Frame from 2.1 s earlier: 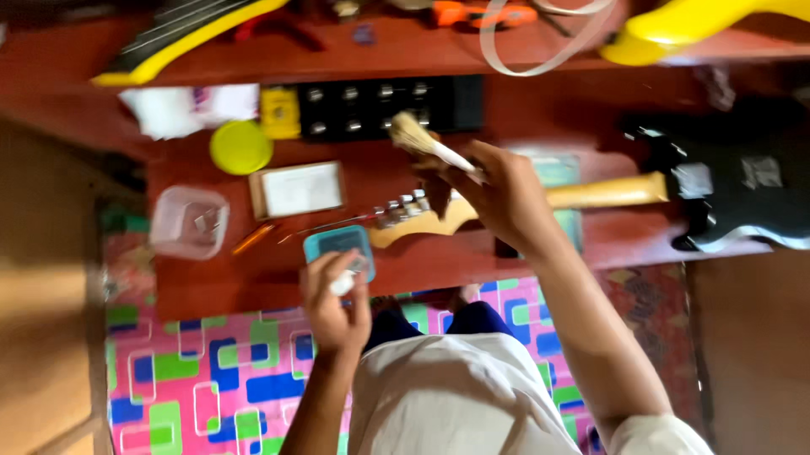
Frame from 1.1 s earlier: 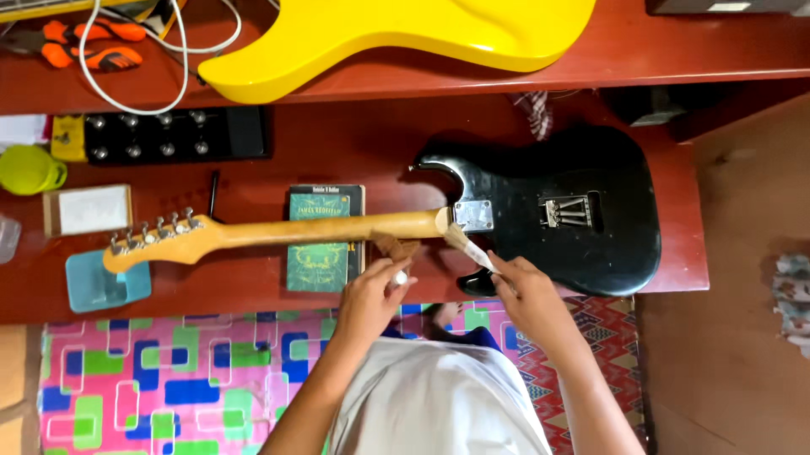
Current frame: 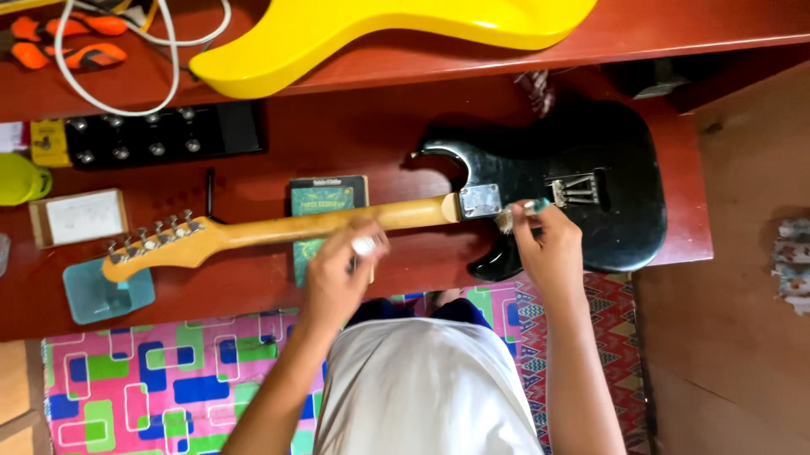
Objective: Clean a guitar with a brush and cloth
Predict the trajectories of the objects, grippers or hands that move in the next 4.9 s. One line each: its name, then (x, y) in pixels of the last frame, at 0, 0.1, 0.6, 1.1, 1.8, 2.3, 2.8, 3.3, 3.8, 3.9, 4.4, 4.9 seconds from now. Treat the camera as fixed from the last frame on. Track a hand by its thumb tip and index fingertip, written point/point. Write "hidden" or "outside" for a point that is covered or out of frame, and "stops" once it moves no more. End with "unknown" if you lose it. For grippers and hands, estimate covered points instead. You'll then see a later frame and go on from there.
white paintbrush with teal tip: (521, 212) (528, 214) (532, 198) (523, 181) (569, 146) (560, 118) (560, 157) (526, 176) (491, 173) (497, 156) (486, 152) (507, 139)
small clear bottle with white cap: (364, 246) (361, 201) (385, 187) stops
small brown cloth: (364, 226) (344, 176) (381, 164) stops
left hand: (383, 243)/(381, 223) (378, 205)/(376, 187) (398, 195)/(387, 169) (437, 228)/(426, 213) (499, 216)/(482, 206) (458, 229)/(465, 187) (464, 229)/(473, 186) (488, 220)/(489, 211) (461, 235)/(457, 224) (460, 240)/(456, 228) (495, 215)/(469, 194) (446, 239)/(453, 218)
right hand: (516, 209)/(515, 208) (525, 210)/(520, 209) (528, 198)/(526, 192) (526, 184)/(518, 185) (573, 142)/(559, 140) (555, 113)/(546, 112) (561, 160)/(552, 148) (503, 204)/(492, 193) (477, 197)/(469, 194) (476, 179)/(469, 172) (476, 179)/(471, 165) (502, 168)/(502, 151)

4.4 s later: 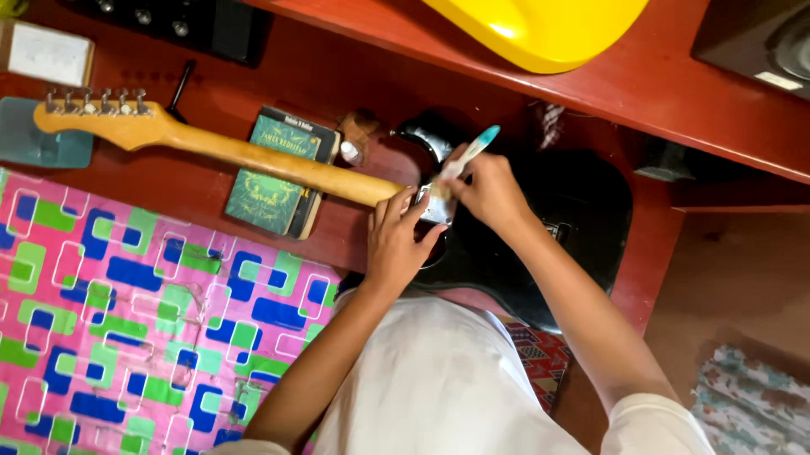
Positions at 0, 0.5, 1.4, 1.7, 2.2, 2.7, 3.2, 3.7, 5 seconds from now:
white paintbrush with teal tip: (462, 161) (486, 155) (595, 245) (585, 230) (589, 244) (580, 240) (595, 242) (575, 243) (564, 232)
left hand: (444, 226)/(427, 194) (389, 229)/(404, 212) (459, 231)/(479, 220) (456, 230)/(476, 219) stops
right hand: (442, 183)/(442, 167) (470, 183)/(477, 166) (561, 243)/(576, 234) (573, 232)/(581, 228) (554, 251)/(562, 248) (555, 239)/(557, 229) (568, 233)/(578, 230) (564, 234)/(567, 233) (542, 223)/(543, 218)

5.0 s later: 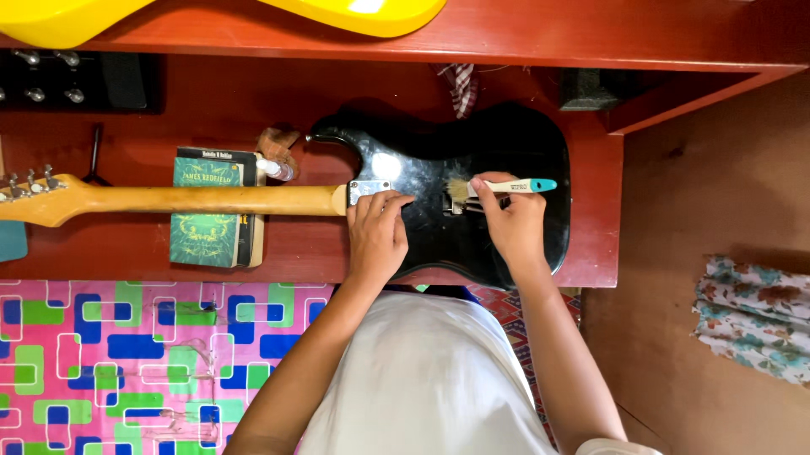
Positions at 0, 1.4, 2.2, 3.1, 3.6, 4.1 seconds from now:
white paintbrush with teal tip: (501, 187) (491, 176) (494, 179) (522, 201) (518, 207) (519, 211)
left hand: (397, 215)/(412, 202) (457, 208)/(462, 193) (457, 200)/(453, 196) (464, 237)/(460, 241) (491, 242)/(459, 236) (478, 246)/(462, 239)
right hand: (477, 184)/(477, 179) (468, 181)/(466, 185) (466, 176)/(467, 180) (487, 200)/(486, 208) (485, 209)/(485, 215) (485, 210)/(487, 221)

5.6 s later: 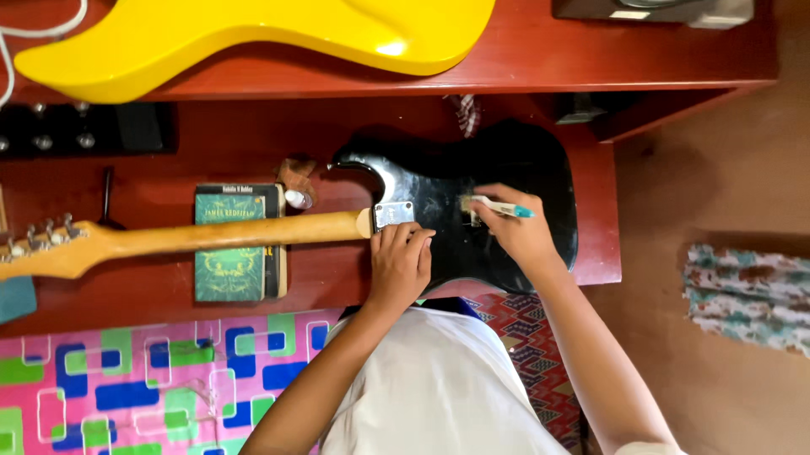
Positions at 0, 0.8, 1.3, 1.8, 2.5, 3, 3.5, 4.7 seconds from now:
white paintbrush with teal tip: (497, 207) (524, 193) (550, 194) (521, 227) (413, 304) (404, 262) (376, 239) (425, 119)
left hand: (427, 241)/(434, 236) (436, 240)/(439, 236) (427, 239)/(434, 235) (406, 239)/(420, 223) (339, 257)/(357, 245) (311, 281)/(332, 275) (311, 295)/(330, 289) (358, 265)/(374, 252)
right hand: (476, 209)/(475, 194) (520, 209)/(528, 203) (531, 208)/(526, 205) (504, 230)/(504, 227) (398, 304)/(388, 303) (408, 273)/(398, 253) (361, 244)/(364, 239) (415, 135)/(425, 103)

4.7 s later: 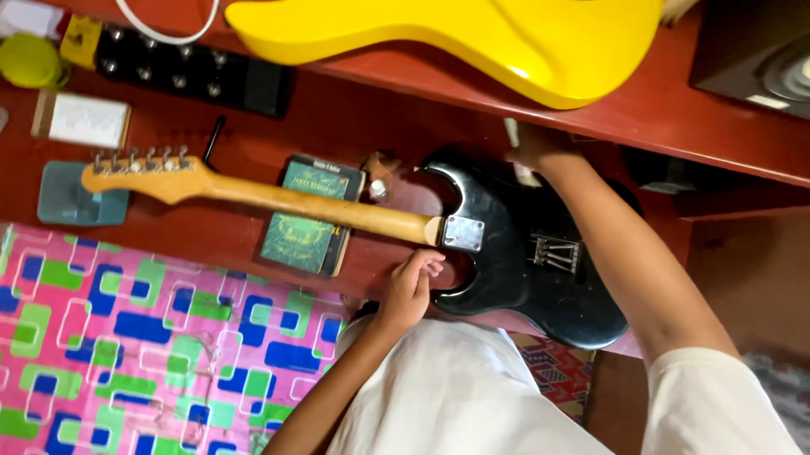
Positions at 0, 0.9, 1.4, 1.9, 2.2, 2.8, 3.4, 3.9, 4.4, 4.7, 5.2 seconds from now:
white paintbrush with teal tip: (518, 149) (695, 282) (625, 352) (459, 325) (483, 350) (417, 338) (477, 235) (495, 207) (510, 187) (505, 180) (444, 163)
left hand: (423, 267)/(442, 259) (481, 246)/(502, 242) (482, 245)/(501, 243) (405, 298)/(425, 298) (386, 306)/(407, 307) (386, 285)/(406, 280) (386, 290)/(407, 285) (434, 253)/(448, 244) (435, 259)/(442, 242) (429, 260)/(436, 244) (402, 238)/(416, 227)
right hand: (504, 161)/(521, 135) (671, 278)/(670, 289) (630, 337)/(624, 350) (453, 322)/(471, 311) (476, 333)/(484, 328) (405, 334)/(410, 337) (470, 237)/(464, 229) (483, 211)/(476, 205) (501, 188)/(491, 190) (498, 189)/(489, 183) (443, 177)/(453, 173)

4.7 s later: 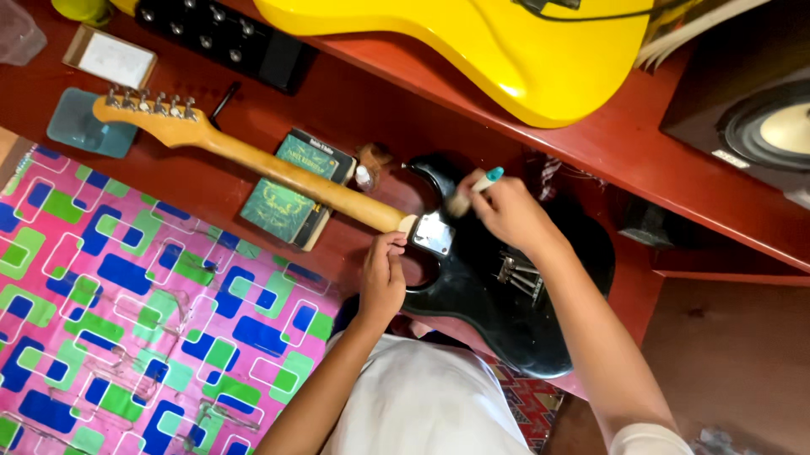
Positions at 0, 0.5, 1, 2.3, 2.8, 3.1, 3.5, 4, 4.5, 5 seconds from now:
white paintbrush with teal tip: (476, 188) (424, 162) (408, 147) (497, 210) (433, 243) (424, 245) (409, 255) (403, 257) (410, 254) (417, 258)
black electric guitar: (433, 234) (433, 234) (433, 234) (433, 234) (440, 240) (427, 242) (419, 256) (414, 257) (421, 255) (426, 254)
left hand: (393, 253)/(402, 238) (372, 226)/(387, 219) (362, 226)/(377, 223) (432, 272)/(437, 256) (376, 231)/(388, 209) (374, 232)/(387, 215) (361, 239)/(373, 225) (357, 241)/(368, 223) (363, 241)/(373, 224) (301, 219)/(241, 179)
right hand: (467, 195)/(460, 189) (421, 175)/(431, 174) (407, 159)/(415, 161) (482, 202)/(477, 200) (406, 258)/(420, 205) (400, 254)/(417, 225) (384, 264)/(405, 233) (383, 265)/(399, 238) (392, 265)/(402, 237) (396, 264)/(398, 231)

